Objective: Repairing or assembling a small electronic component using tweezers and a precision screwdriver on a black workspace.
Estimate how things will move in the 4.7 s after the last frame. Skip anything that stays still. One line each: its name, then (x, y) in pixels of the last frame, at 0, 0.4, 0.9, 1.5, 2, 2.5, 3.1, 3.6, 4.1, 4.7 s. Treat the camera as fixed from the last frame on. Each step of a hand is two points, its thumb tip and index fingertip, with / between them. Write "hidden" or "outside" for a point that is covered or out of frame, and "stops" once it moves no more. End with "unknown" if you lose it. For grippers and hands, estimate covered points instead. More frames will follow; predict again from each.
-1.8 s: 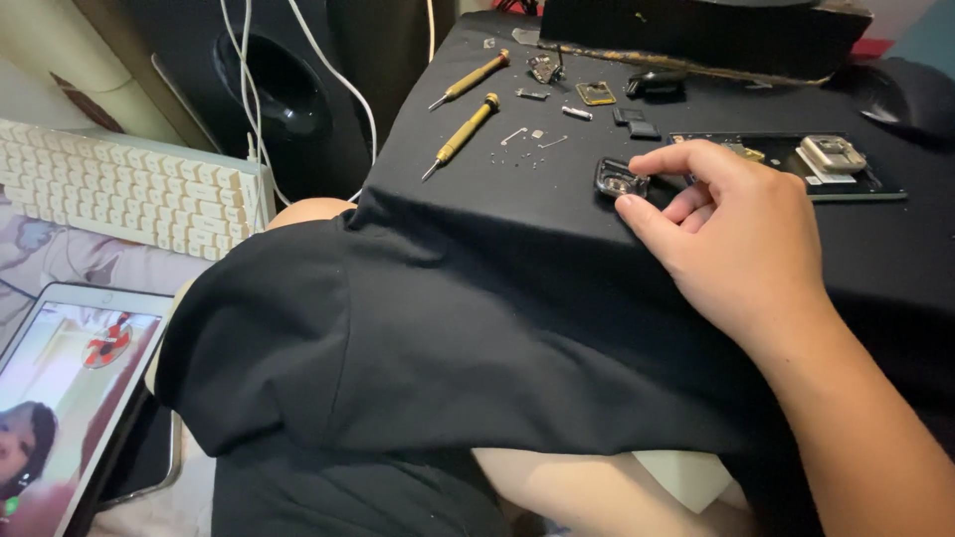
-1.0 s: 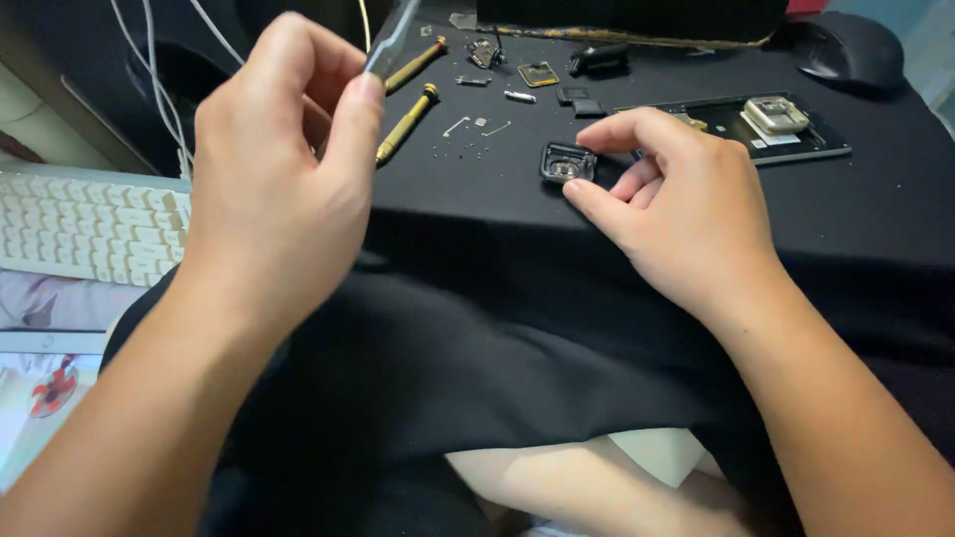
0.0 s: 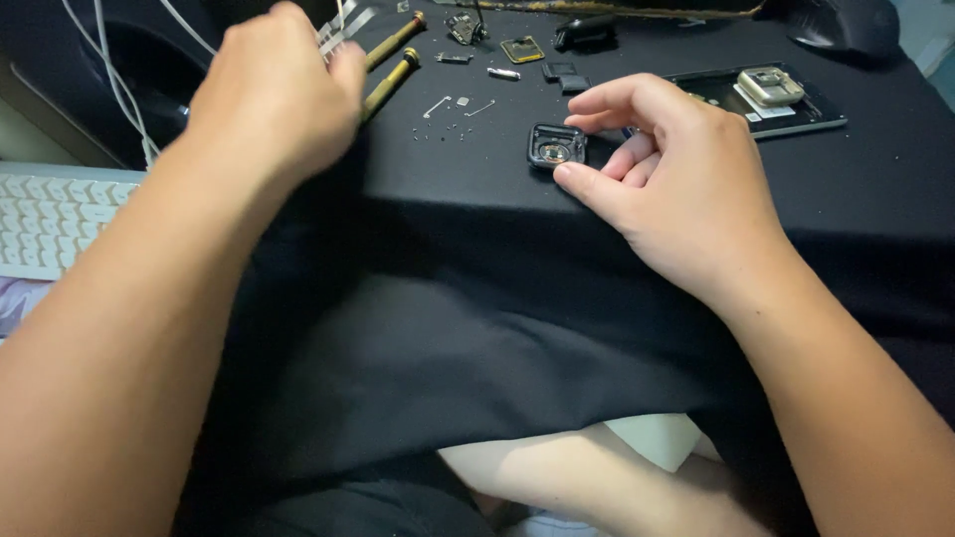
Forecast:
metal tweezers: (337, 33) (340, 27) (343, 18) (348, 5) (356, 10) (369, 30) (363, 34) (353, 40) stops
left hand: (345, 45)/(305, 57) (328, 31)/(330, 38) (306, 7)/(307, 39) (334, 26)/(343, 28) (332, 24)/(350, 18) (352, 35)/(358, 36) (441, 54)/(472, 31) (470, 98)/(502, 82) (534, 172)/(538, 90) (564, 181)/(531, 130)
right hand: (560, 176)/(570, 116) (558, 182)/(580, 100) (549, 181)/(573, 105) (559, 175)/(575, 103) (556, 179)/(578, 111) (563, 175)/(578, 111) (560, 172)/(576, 101) (558, 172)/(575, 95) (557, 173)/(575, 95) (568, 175)/(574, 103)

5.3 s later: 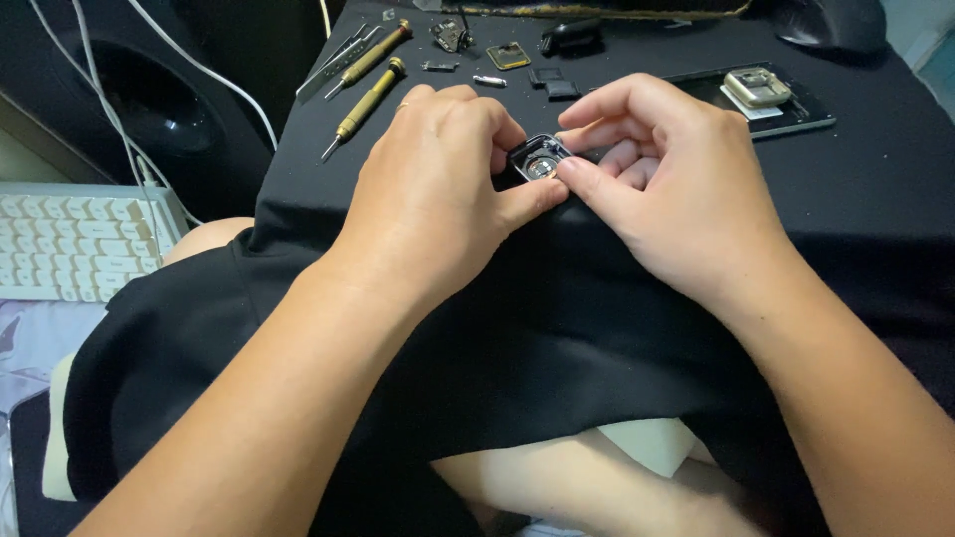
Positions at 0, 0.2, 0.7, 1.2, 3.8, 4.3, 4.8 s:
black smartwatch case: (540, 160) (540, 157) (538, 160) (538, 114) hidden (612, 43) (612, 43)
gold smartwatch case: (757, 87) (757, 87) (757, 87) (757, 87) hidden (528, 118) (570, 148)
backless black smartphone: (725, 104) (725, 104) (725, 104) (725, 104) (726, 107) (704, 107) (711, 107)
left hand: (559, 193)/(516, 160) (563, 187)/(513, 161) (561, 190)/(509, 156) (552, 138)/(505, 111) unknown
right hand: (562, 170)/(562, 128) (565, 168)/(567, 122) (569, 172)/(563, 133) (591, 133)/(597, 112) (688, 134)/(700, 90) (634, 143)/(677, 79) (660, 152)/(658, 77)

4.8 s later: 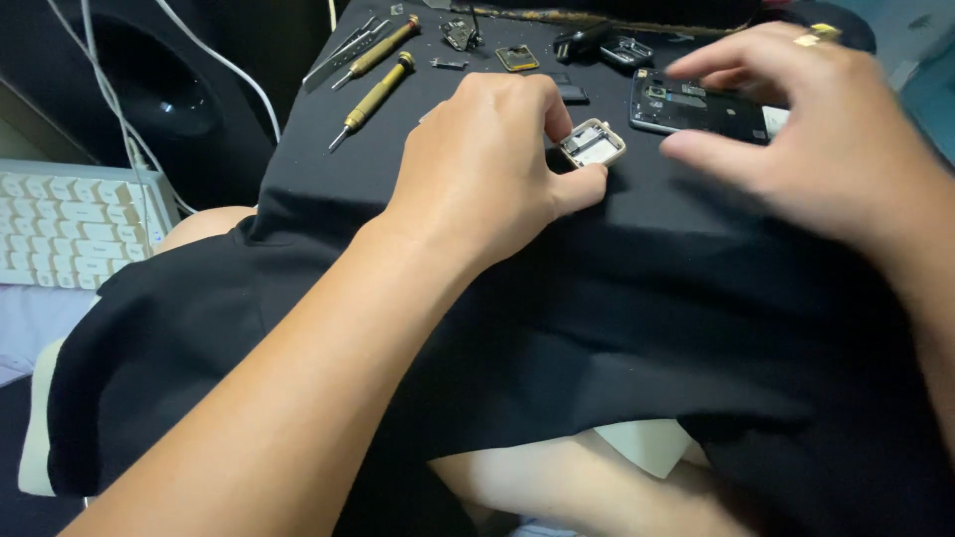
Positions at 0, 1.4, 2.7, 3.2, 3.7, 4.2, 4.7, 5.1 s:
gold smartwatch case: (592, 145) (607, 178) stops
backless black smartphone: (724, 113) (777, 97) stops
brass screwdriver with red band: (379, 51) hidden (523, 41) (519, 32) (532, 49) stops
left hand: (592, 173)/(556, 141) (462, 6)/(461, 5) (540, 64)/(530, 50) (540, 64)/(527, 57) (544, 78)/(536, 63) (546, 74)/(535, 59) (543, 67)/(534, 39) (544, 69)/(534, 42)
right hand: (673, 154)/(675, 81) (614, 213)/(614, 128) unknown

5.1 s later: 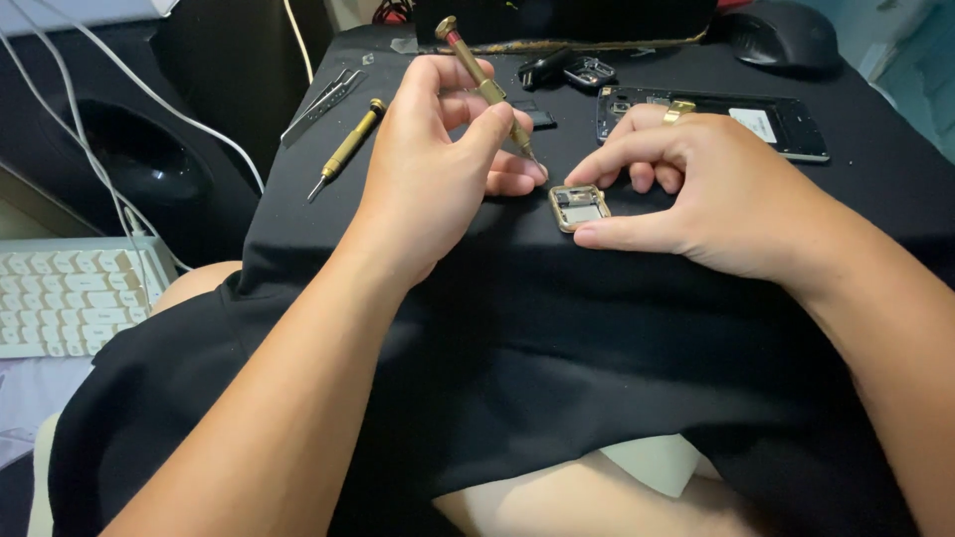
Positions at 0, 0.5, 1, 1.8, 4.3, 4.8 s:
gold smartwatch case: (579, 206) (582, 191) (590, 178) (576, 181) stops
brass screwdriver with red band: (489, 91) (493, 94) (495, 94) (485, 90) (101, 465) (239, 321)
left hand: (503, 109)/(492, 83) (505, 111)/(497, 82) (511, 112)/(497, 89) (497, 102)/(488, 86) (156, 534)/(124, 521) (300, 43)/(347, 114)
right hand: (583, 237)/(566, 194) (594, 218)/(567, 148) (595, 212)/(585, 133) (568, 391)/(559, 339) unknown

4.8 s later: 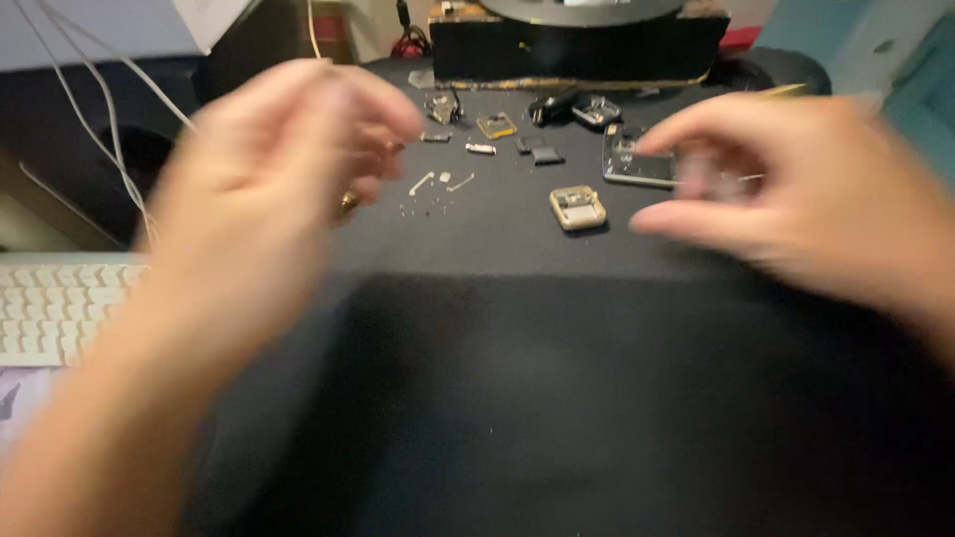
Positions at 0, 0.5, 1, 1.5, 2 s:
gold smartwatch case: (577, 207) (585, 210) (575, 220) (579, 228) (580, 241)
brass screwdriver with red band: (260, 326) (476, 120) (494, 124) (510, 130) (515, 130)
left hand: (343, 80)/(378, 140) (507, 110)/(514, 115) (523, 141)/(517, 98) (540, 145)/(526, 98) (542, 149)/(530, 101)
right hand: (691, 212)/(689, 154) (572, 255)/(563, 216) (577, 255)/(572, 195) (591, 249)/(586, 189) (599, 264)/(578, 190)

